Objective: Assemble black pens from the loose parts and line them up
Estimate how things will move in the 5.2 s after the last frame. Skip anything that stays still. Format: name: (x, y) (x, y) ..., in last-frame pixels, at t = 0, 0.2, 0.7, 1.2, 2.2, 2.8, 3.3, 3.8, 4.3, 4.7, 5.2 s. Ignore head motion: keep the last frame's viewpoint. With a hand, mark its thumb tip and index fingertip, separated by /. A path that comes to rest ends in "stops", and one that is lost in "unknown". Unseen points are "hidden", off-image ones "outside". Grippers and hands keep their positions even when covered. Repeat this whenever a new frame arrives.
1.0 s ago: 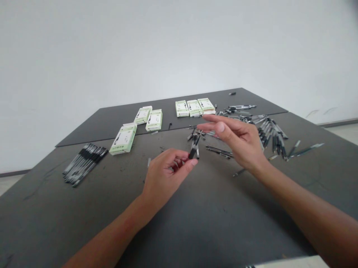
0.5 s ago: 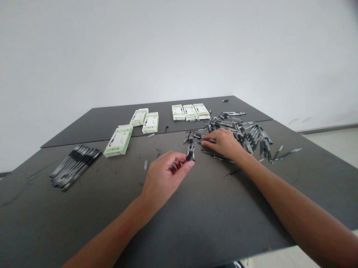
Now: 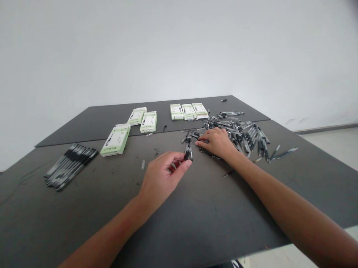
black pen with clear barrel: (187, 155) (183, 154) (174, 149) (178, 159) (188, 166) (184, 160) (164, 167) (166, 188) (169, 194) (172, 195) (172, 194)
silver pen tip cone: hidden hidden hidden hidden hidden (195, 146) (182, 154) (177, 175) (177, 181) (180, 184) (175, 187)
left hand: (188, 162)/(187, 160) (184, 159)/(183, 158) (177, 152)/(175, 150) (180, 160)/(181, 159) (189, 169)/(192, 171) (184, 167)/(187, 169) (166, 171)/(169, 179) (165, 190)/(170, 198) (166, 197)/(173, 207) (171, 197)/(178, 205) (174, 199)/(182, 199)
right hand: (196, 142)/(199, 140) (199, 139)/(201, 138) (212, 136)/(213, 135) (219, 137)/(219, 137) (227, 146)/(225, 145) (196, 147)/(193, 146) (185, 158)/(177, 153) (178, 184)/(175, 175) (180, 187)/(175, 175) (183, 186)/(175, 174) (174, 188)/(173, 179)

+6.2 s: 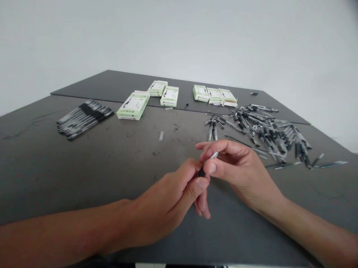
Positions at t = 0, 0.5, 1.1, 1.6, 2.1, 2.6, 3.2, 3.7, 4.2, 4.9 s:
black pen with clear barrel: (202, 172) (204, 171) (200, 165) (200, 163) (195, 166) (193, 166) (194, 167) (199, 168) stops
silver pen tip cone: (214, 156) (213, 157) (205, 149) (204, 149) (199, 150) (195, 147) (197, 152) (205, 153) stops
left hand: (209, 177)/(210, 190) (208, 176)/(207, 191) (205, 172)/(206, 186) (205, 168)/(203, 181) (201, 168)/(199, 180) (202, 166)/(196, 175) (200, 169)/(198, 179) (205, 172)/(204, 182) (204, 172)/(203, 184) (205, 173)/(204, 186)
right hand: (206, 166)/(206, 160) (215, 163)/(200, 157) (206, 153)/(192, 155) (206, 153)/(194, 152) (244, 109)/(239, 100) (263, 120)/(265, 118) (256, 128)/(252, 127) (254, 128)/(251, 128) (254, 129)/(251, 128) (251, 129)/(247, 128)

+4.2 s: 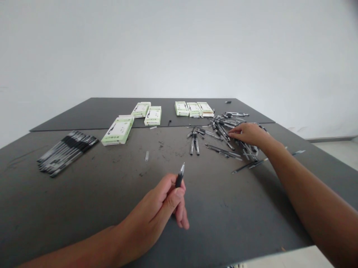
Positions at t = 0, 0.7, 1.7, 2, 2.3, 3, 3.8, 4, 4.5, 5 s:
black pen with clear barrel: (178, 183) (178, 183) (179, 184) (180, 184) (181, 185) (185, 189) (181, 185) (176, 178) (179, 178) (182, 182)
silver pen tip cone: (182, 169) (183, 169) (185, 170) (186, 171) (187, 171) (194, 175) (189, 171) (183, 165) (190, 166) (193, 170)
clear pen cap with black clip: hidden hidden hidden hidden hidden hidden hidden (197, 132) (197, 160) (201, 162)
left hand: (182, 186)/(185, 196) (182, 186)/(186, 198) (184, 187)/(186, 200) (183, 187)/(186, 200) (183, 188)/(186, 202) (187, 195)/(186, 208) (183, 191)/(186, 203) (178, 184)/(182, 194) (182, 183)/(189, 181) (183, 187)/(192, 182)
right hand: (231, 134)/(229, 134) (228, 135)/(225, 135) (228, 129)/(226, 128) (226, 127)/(224, 125) (217, 131)/(214, 129) (205, 134)/(203, 133) (207, 131)/(208, 132) (199, 133)/(199, 131) (198, 168)/(194, 160) (199, 174)/(192, 166)

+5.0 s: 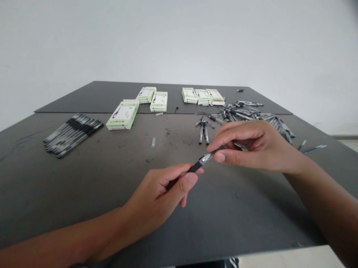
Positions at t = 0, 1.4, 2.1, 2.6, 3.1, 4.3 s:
black pen with clear barrel: (192, 170) (194, 172) (184, 153) (65, 146) (84, 140) hidden
clear pen cap with black clip: (218, 150) (208, 162) (193, 141) (84, 136) hidden hidden
left hand: (195, 176)/(203, 171) (196, 177)/(194, 198) (186, 159)/(189, 162) (81, 152)/(79, 149) (89, 148)/(85, 140) (199, 157)/(192, 154)
right hand: (216, 163)/(207, 153) (211, 170)/(201, 167) unknown

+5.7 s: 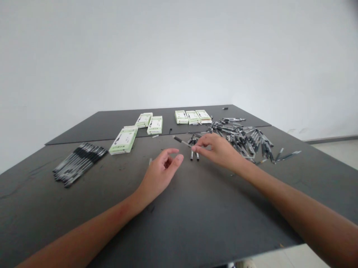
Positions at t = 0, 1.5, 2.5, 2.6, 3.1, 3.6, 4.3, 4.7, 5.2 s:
black pen with clear barrel: (186, 144) (169, 169) (187, 195) (187, 194) (187, 193) stops
thin black ink refill: hidden (199, 133) (199, 140) (199, 141) (196, 142) (186, 166) hidden hidden hidden
left hand: (180, 155)/(180, 156) (174, 156)/(170, 173) (201, 194)/(187, 210) (202, 195)/(187, 211) (201, 193)/(187, 209) (197, 186)/(185, 205) (197, 186)/(184, 205) (198, 186)/(184, 206) (199, 190)/(186, 208)
right hand: (193, 149)/(195, 151) (208, 132)/(207, 135) (188, 155)/(194, 155) (189, 154)/(194, 155) (185, 161)/(191, 158) (201, 141)/(190, 136) (211, 142)/(211, 141) (206, 142)/(207, 141) (216, 137)/(216, 137)

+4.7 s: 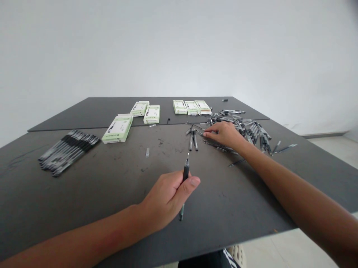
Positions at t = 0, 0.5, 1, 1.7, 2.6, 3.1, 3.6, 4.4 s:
black pen with clear barrel: (185, 181) (186, 182) (188, 183) (186, 178) (187, 181) (188, 181) (189, 182) (184, 172)
left hand: (199, 176)/(184, 196) (200, 180)/(185, 198) (202, 184)/(185, 200) (197, 177)/(185, 197) (199, 182)/(185, 199) (199, 183)/(186, 199) (201, 185)/(187, 200) (195, 170)/(183, 192)
right hand: (205, 133)/(205, 132) (215, 129)/(215, 128) (221, 125)/(221, 124) (229, 126)/(230, 125) (227, 131)/(224, 130) (227, 131)/(224, 130) (227, 131)/(224, 131) (199, 128)/(195, 131)

